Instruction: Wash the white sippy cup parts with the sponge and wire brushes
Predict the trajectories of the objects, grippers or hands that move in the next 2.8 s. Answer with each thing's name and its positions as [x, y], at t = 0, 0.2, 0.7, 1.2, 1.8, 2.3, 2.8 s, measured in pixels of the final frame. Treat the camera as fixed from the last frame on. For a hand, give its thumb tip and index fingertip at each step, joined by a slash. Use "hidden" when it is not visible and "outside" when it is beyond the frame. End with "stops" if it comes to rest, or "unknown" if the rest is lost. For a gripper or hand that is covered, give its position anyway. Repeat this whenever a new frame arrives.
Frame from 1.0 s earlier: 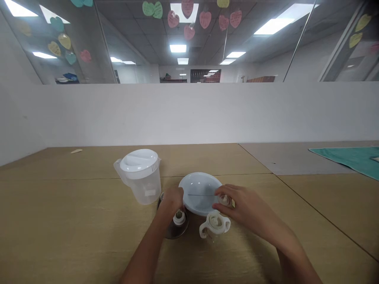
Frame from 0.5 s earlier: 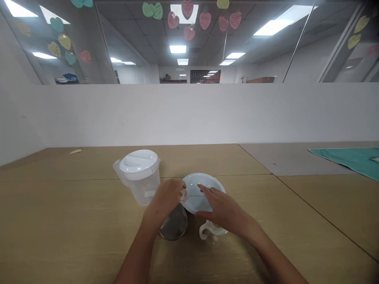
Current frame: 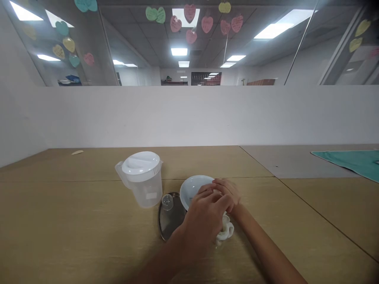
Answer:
white screw collar ring: hidden hidden hidden [233, 215] [224, 225] [216, 230] hidden
clear silicone nipple: [221, 192] [219, 190] [230, 176] [232, 200] hidden hidden hidden
sippy cup with white handles: [223, 231] [223, 231] [223, 231] [221, 237] [219, 240] [215, 238] [219, 239]
right hand: [215, 189]/[211, 188] [215, 185]/[212, 186] [221, 174]/[225, 183] [219, 198]/[228, 209] [232, 220]/[225, 226] [228, 222]/[222, 236] unknown

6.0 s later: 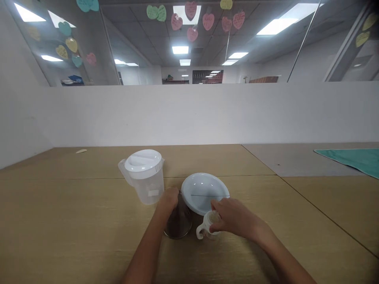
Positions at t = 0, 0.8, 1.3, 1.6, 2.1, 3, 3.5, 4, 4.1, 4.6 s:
clear dome cap: hidden [220, 214] [218, 216] [218, 217] [213, 215] [212, 225] [208, 221] [214, 213] [216, 203] [208, 199]
sippy cup with white handles: [209, 227] [217, 230] [213, 232] [211, 231] [210, 230] [208, 231] [207, 232] [211, 232] stops
left hand: [177, 205]/[181, 199] [222, 228]/[223, 212] [225, 235]/[221, 211] [224, 235]/[219, 211] [223, 237]/[217, 209] [211, 237]/[208, 210] [215, 241]/[206, 207] [216, 240]/[208, 209] [215, 239]/[207, 208] [214, 239]/[209, 210]
right hand: [213, 228]/[216, 216] [222, 228]/[220, 218] [223, 228]/[219, 218] [221, 230]/[219, 219] [222, 229]/[222, 222] [211, 238]/[207, 220] [211, 225]/[208, 220] [214, 219]/[211, 208] [219, 212]/[214, 199] [205, 202]/[207, 199]

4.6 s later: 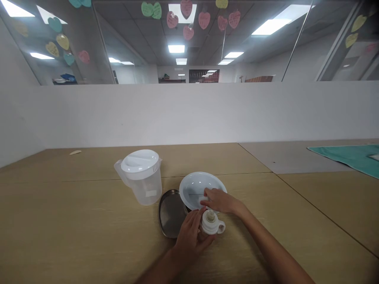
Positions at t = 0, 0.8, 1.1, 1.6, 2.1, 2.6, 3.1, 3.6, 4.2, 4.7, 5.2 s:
white screw collar ring: [210, 223] [209, 224] [210, 225] [214, 202] [210, 183] [204, 184] [221, 167] [218, 171] [212, 176] stops
clear silicone nipple: [210, 215] hidden hidden [218, 196] [217, 181] [211, 183] [230, 168] [226, 171] [219, 175] [219, 176] [218, 177]
clear dome cap: [207, 198] [195, 193] stops
left hand: [213, 237]/[207, 209] [213, 238]/[204, 208] [213, 237]/[205, 210] [211, 237]/[202, 208] [208, 235]/[203, 215] [199, 221]/[201, 207] [193, 215]/[199, 211] [193, 211]/[194, 202] [192, 210]/[195, 198] [191, 208]/[193, 195] [194, 210]/[196, 203]
right hand: [203, 201]/[205, 198] [212, 226]/[206, 218] [214, 213]/[211, 219] [224, 196]/[219, 196] [220, 178]/[222, 177] [214, 180]/[217, 179] [234, 168]/[237, 167] [231, 170]/[233, 169] [224, 173]/[227, 172] stops

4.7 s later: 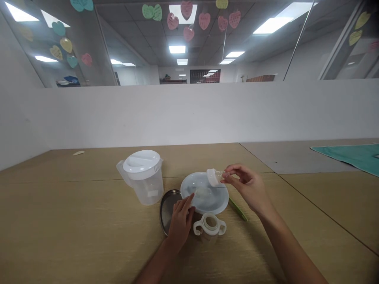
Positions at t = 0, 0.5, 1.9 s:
white screw collar ring: [212, 177] [211, 178] [199, 230]
clear silicone nipple: [219, 176] [218, 177] [202, 207]
left hand: [191, 208]/[194, 195] [195, 210]/[197, 203] [201, 233]/[200, 217]
right hand: [225, 174]/[226, 173] [223, 175]/[224, 173] [197, 196]/[194, 205]

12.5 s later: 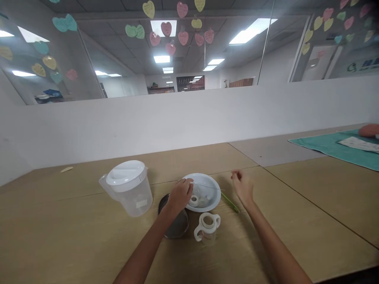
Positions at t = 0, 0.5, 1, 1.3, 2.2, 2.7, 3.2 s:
yellow sponge brush with green handle: [227, 199] [220, 190] [221, 178] [219, 178] [218, 179] [211, 185] [210, 187]
left hand: [193, 188]/[195, 185] [199, 190]/[196, 189] [195, 185]/[196, 174] [195, 194]/[198, 178] [192, 193]/[194, 183] [195, 175]/[191, 170] [191, 169]/[186, 165]
right hand: [236, 173]/[232, 174] [222, 194]/[221, 194] [227, 189]/[224, 182] [225, 190]/[222, 184] [225, 190]/[221, 185] [220, 194]/[215, 188] [220, 196]/[213, 189]

